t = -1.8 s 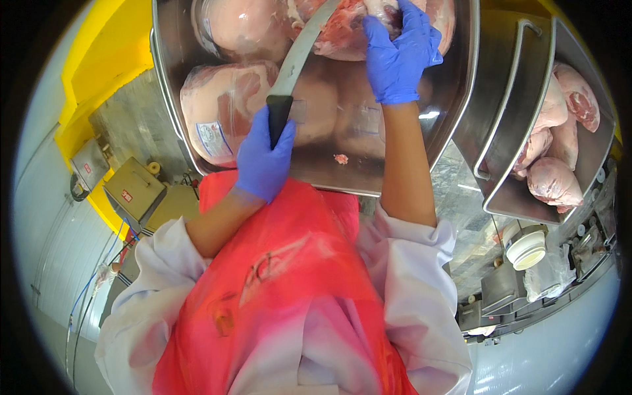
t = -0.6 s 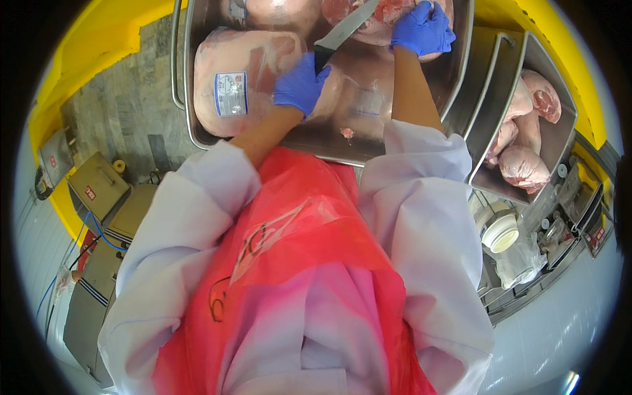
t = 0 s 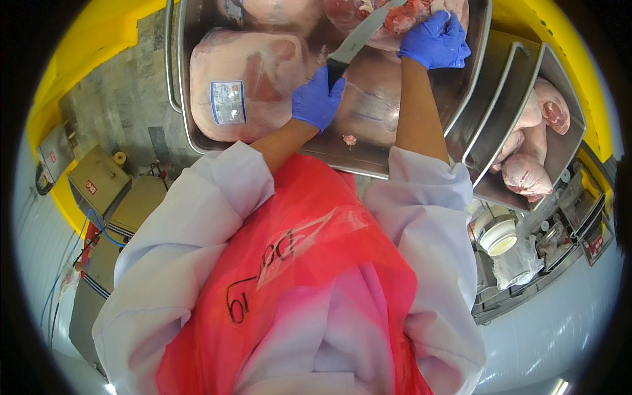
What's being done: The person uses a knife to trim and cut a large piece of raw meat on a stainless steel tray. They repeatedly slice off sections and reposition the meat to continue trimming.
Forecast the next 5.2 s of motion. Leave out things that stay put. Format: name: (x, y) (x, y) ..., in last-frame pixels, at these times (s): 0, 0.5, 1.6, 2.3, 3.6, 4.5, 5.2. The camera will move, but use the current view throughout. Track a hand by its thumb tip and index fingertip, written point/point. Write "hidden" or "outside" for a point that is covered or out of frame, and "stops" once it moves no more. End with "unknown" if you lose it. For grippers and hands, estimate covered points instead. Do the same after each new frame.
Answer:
large knife with black handle: (353, 44) (326, 35) hidden outside outside hidden outside
left hand: (343, 82)/(326, 71) (308, 72)/(292, 54) outside outside (290, 12)/(282, 4) outside (301, 5)/(283, 1)

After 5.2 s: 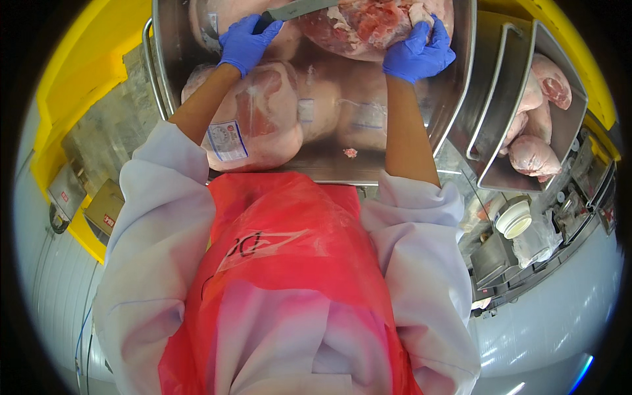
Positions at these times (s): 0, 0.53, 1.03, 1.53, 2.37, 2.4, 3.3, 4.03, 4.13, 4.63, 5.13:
large knife with black handle: (289, 12) (315, 16) (312, 11) (242, 24) (222, 58) (223, 58) (217, 50) hidden hidden hidden hidden
large unwrapped piece of raw meat: (373, 24) (376, 25) (377, 24) (369, 25) (367, 34) (368, 34) (376, 26) (381, 32) (383, 33) (379, 30) (377, 23)
left hand: (281, 26)/(262, 23) (309, 34)/(291, 34) (307, 26)/(296, 23) (233, 43)/(208, 38) (223, 76)/(203, 72) (224, 77)/(204, 72) (223, 59)/(203, 47) outside (236, 4)/outside (243, 2)/outside outside
right hand: (422, 22)/(434, 20) (426, 23)/(437, 20) (425, 22)/(437, 19) (413, 16)/(434, 10) (388, 5)/outside (391, 5)/outside (455, 38)/(455, 30) (442, 23)/(436, 26) (446, 25)/(440, 27) (449, 32)/(441, 32) (445, 33)/(437, 33)

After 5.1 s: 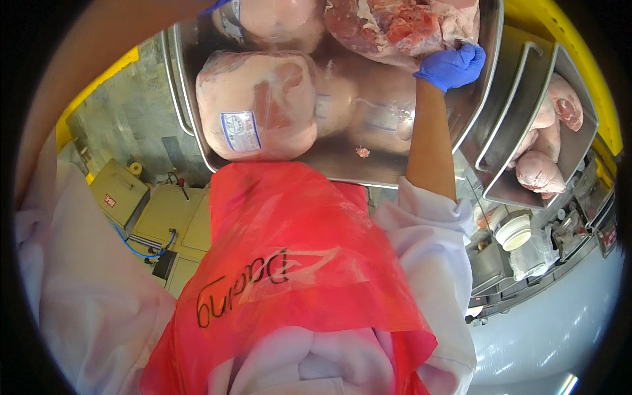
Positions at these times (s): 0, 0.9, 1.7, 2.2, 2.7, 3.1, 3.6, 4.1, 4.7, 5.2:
large knife with black handle: hidden hidden (327, 22) (346, 59) (351, 56) (276, 40) (336, 37) (367, 62) (383, 47) (270, 61)
left hand: outside outside (283, 83)/(294, 29) (323, 117)/(311, 82) (334, 115)/(320, 99) (250, 78)/(232, 54) (312, 75)/(295, 60) (359, 102)/(342, 94) (390, 89)/(372, 84) (251, 106)/(232, 76)
right hand: (470, 46)/(461, 44) (462, 44)/(454, 41) (459, 36)/(450, 37) (465, 40)/(462, 43) (458, 35)/(457, 36) (464, 36)/(460, 36) (462, 39)/(458, 41) (465, 38)/(459, 42) (466, 30)/(458, 33) (460, 31)/(453, 32)

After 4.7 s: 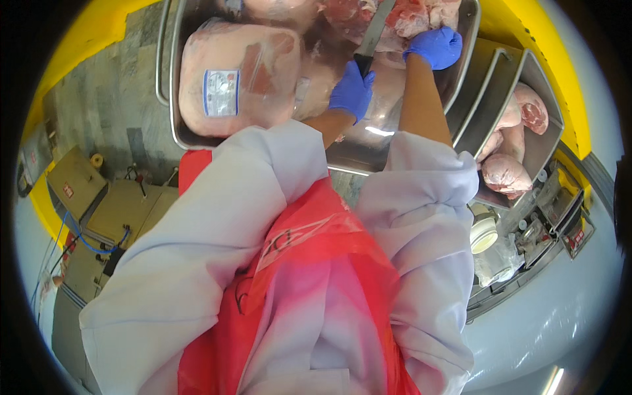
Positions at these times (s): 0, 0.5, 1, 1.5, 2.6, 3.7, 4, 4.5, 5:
large knife with black handle: (371, 39) (285, 8) (322, 24) (346, 38) (332, 61) (298, 59) (259, 8) (303, 1) (274, 5)
left hand: (373, 77)/(354, 73) (255, 42)/(243, 17) outside (335, 78)/(314, 61) (291, 112)/(276, 99) (252, 112)/(239, 84) (223, 39)/(212, 19) (299, 15)/outside (280, 7)/outside
right hand: (449, 31)/(441, 34) (444, 28)/(438, 30) (442, 26)/(435, 29) (443, 31)/(437, 36) (472, 55)/(458, 57) (419, 184)/(435, 181) (433, 99)/(450, 98) (411, 4)/(427, 7) (419, 22)/(421, 22)

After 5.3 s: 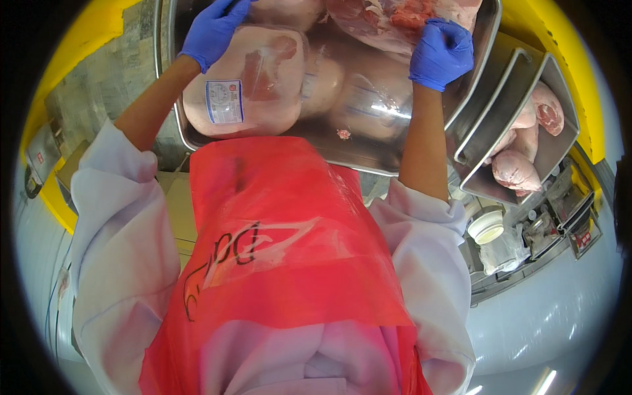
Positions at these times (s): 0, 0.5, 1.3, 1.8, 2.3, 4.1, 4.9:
large knife with black handle: (231, 6) (220, 14) (273, 2) (302, 2) (213, 3) hidden (358, 34)
large unwrapped piece of raw meat: (399, 20) (400, 21) (398, 12) (406, 17) (402, 14) (394, 12) (401, 6)
left hand: (246, 2)/outside (245, 10)/outside (269, 7)/(255, 3) (291, 11)/(287, 6) (230, 1)/outside outside (336, 97)/(336, 54)
right hand: (433, 24)/(434, 24) (430, 16)/(434, 24) (424, 17)/(426, 26) (435, 21)/(437, 29) (432, 18)/(437, 27) (427, 12)/(432, 22) (423, 12)/(429, 23)

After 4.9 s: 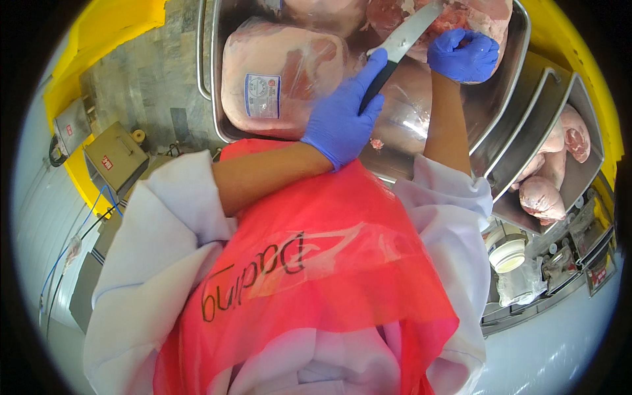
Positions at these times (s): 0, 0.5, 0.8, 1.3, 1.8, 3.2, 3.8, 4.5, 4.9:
large knife with black handle: (399, 42) (414, 55) (411, 51) (238, 40) hidden (285, 19) (361, 33) (407, 49) (421, 50)
left hand: (374, 102)/(377, 60) (396, 114)/(392, 76) (391, 111)/(387, 77) (267, 41)/(288, 7) outside (279, 31)/(303, 2) outside (379, 94)/(396, 65) (394, 94)/(403, 69)
right hand: (460, 28)/(466, 40) (466, 28)/(474, 41) (483, 32)/(482, 36) (464, 29)/(473, 41) (463, 29)/(470, 42) (477, 35)/(480, 48) (477, 41)/(480, 50) (466, 37)/(475, 42) (466, 35)/(474, 40)

